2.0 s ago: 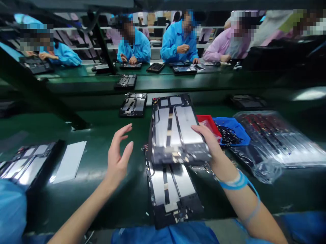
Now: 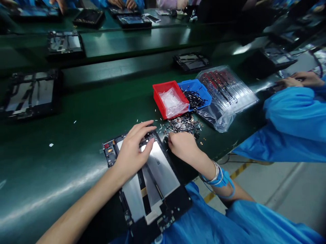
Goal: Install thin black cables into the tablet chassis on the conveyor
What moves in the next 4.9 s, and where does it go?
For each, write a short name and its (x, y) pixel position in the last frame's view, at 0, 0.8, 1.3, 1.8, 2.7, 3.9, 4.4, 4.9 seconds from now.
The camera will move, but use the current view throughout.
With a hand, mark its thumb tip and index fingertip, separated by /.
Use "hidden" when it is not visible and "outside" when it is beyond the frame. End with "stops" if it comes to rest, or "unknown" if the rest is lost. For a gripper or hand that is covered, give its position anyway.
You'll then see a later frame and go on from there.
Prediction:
thin black cable: hidden (171, 134) (160, 135) (157, 130) (145, 132) (116, 189) (121, 183) (122, 176)
left hand: (153, 137)/(158, 130) (157, 141)/(161, 131) (159, 138)/(160, 141) (155, 135)/(159, 133) (147, 129)/(148, 133) (108, 219)/(106, 202) (119, 215)/(119, 196) (119, 213)/(118, 196)
right hand: (172, 141)/(170, 141) (179, 130)/(180, 134) (166, 130)/(164, 134) (166, 120)/(162, 125) (173, 103)/(166, 97) (116, 188)/(121, 185) (119, 182)/(121, 184) (161, 118)/(154, 113)

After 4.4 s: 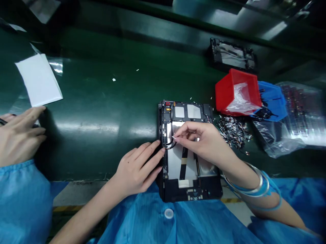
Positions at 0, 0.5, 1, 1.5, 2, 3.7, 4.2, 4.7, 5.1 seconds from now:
black tablet chassis with silver panels: (188, 152) (188, 152) (188, 152) (188, 152) (188, 152) hidden (96, 19) stops
black tablet chassis with silver panels: (233, 56) (233, 56) (233, 56) (233, 56) (233, 56) (233, 56) (233, 56) (184, 45) (187, 62)
thin black cable: (172, 141) (173, 136) (173, 134) (173, 131) (173, 130) hidden hidden hidden hidden
thin black cable: hidden hidden hidden hidden hidden hidden (275, 116) (289, 112) (307, 120)
left hand: (158, 165)/(165, 150) (160, 164)/(165, 150) (168, 171)/(170, 150) (173, 172)/(172, 150) (174, 172)/(172, 151) unknown
right hand: (173, 139)/(174, 142) (242, 103)/(238, 93) (173, 120)/(177, 122) (172, 120)/(176, 121) (178, 118)/(176, 118) (278, 126)/(266, 123) (284, 112)/(276, 110) (299, 109)/(292, 109) (313, 113)/(317, 115)

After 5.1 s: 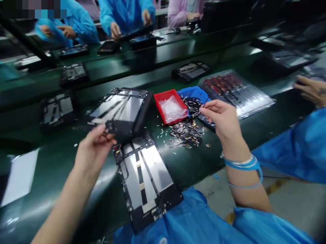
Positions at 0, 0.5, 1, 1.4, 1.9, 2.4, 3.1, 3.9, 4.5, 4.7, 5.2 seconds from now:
black tablet chassis with silver panels: (120, 110) (141, 182) stops
thin black cable: (199, 114) (149, 162) (140, 179) (132, 169) (132, 155) (132, 151) (129, 146) (115, 183) (116, 182) (115, 180) (114, 179)
left hand: (108, 125)/(103, 134) outside/(153, 236) unknown
right hand: (196, 109)/(201, 108) (150, 156)/(155, 151) (144, 183)/(141, 179) (135, 166)/(132, 165) (134, 155)/(128, 158) (137, 148)/(130, 151) (167, 118)/(164, 114) (113, 183)/(121, 183) (112, 176)/(117, 176) (114, 171)/(119, 172) (109, 168)/(112, 166)

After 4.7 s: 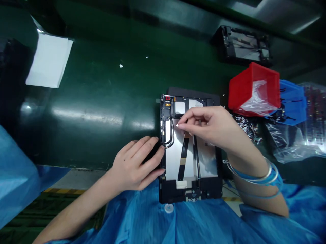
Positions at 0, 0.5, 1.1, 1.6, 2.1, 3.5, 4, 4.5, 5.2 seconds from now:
black tablet chassis with silver panels: (190, 149) (190, 149) (190, 149) (190, 149) (190, 149) hidden outside stops
black tablet chassis with silver panels: (246, 46) (246, 46) (246, 46) (246, 46) (246, 46) (246, 46) (195, 26) (214, 29) (191, 146)
thin black cable: (173, 136) (172, 133) (172, 129) (172, 129) (173, 121) hidden hidden hidden hidden
thin black cable: hidden hidden hidden hidden hidden (289, 115) (320, 116) (322, 111) (232, 139)
left hand: (163, 167)/(164, 150) (165, 170)/(168, 147) (169, 176)/(169, 151) (173, 180)/(173, 147) (179, 169)/(176, 137) unknown
right hand: (176, 125)/(179, 128) (171, 118)/(173, 118) (169, 116)/(174, 120) (172, 117)/(174, 121) (174, 115)/(172, 113) (304, 110)/(296, 109) outside outside (240, 134)/(241, 138)

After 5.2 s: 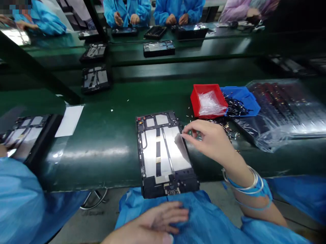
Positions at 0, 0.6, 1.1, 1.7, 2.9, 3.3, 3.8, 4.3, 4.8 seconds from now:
thin black cable: (180, 138) (166, 137) (163, 124) (167, 134) (175, 130) (160, 136) (149, 141) (143, 149) (144, 146)
left hand: (174, 242)/(186, 204) (165, 142)/(165, 152) (164, 137)/(175, 134) (165, 139)/(173, 143) (165, 139)/(177, 131) (161, 138)/(168, 125) (144, 145)/(152, 126) (137, 152)/(147, 131) (128, 162)/(131, 147)
right hand: (184, 133)/(185, 136) (170, 130)/(166, 133) (166, 132)/(162, 132) (167, 134)/(168, 136) (182, 125)/(177, 128) (207, 102)/(199, 101) (149, 134)/(147, 140) (143, 139)/(140, 144) (139, 145)/(144, 141)

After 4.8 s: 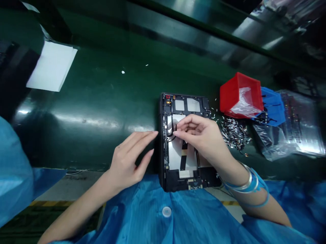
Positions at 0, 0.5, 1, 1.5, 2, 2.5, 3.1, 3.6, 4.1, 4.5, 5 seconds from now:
black tablet chassis with silver panels: (190, 142) (190, 142) (190, 142) (190, 142) (190, 142) (190, 142) (190, 142) (204, 103) (199, 51) (196, 14) (196, 14)
thin black cable: (173, 134) (173, 134) (174, 132) (174, 130) (174, 125) (174, 124) (176, 128) (179, 75) hidden hidden hidden
thin black cable: hidden hidden hidden hidden hidden hidden hidden hidden (276, 119) (293, 119) (271, 114)
left hand: (151, 150)/(161, 134) (159, 156)/(167, 143) (171, 158)/(168, 141) (174, 160)/(172, 141) (173, 161)/(172, 145) (174, 162)/(173, 143) (163, 165)/(168, 142) (169, 137)/(172, 108) unknown
right hand: (171, 133)/(176, 128) (173, 129)/(176, 131) (174, 126)/(177, 130) (175, 126)/(177, 129) (175, 122)/(177, 124) (183, 121)/(178, 119) (220, 132)/(218, 120) (252, 132)/(240, 121) (285, 123)/(278, 116) (299, 113)/(291, 111) (277, 111)/(271, 110)

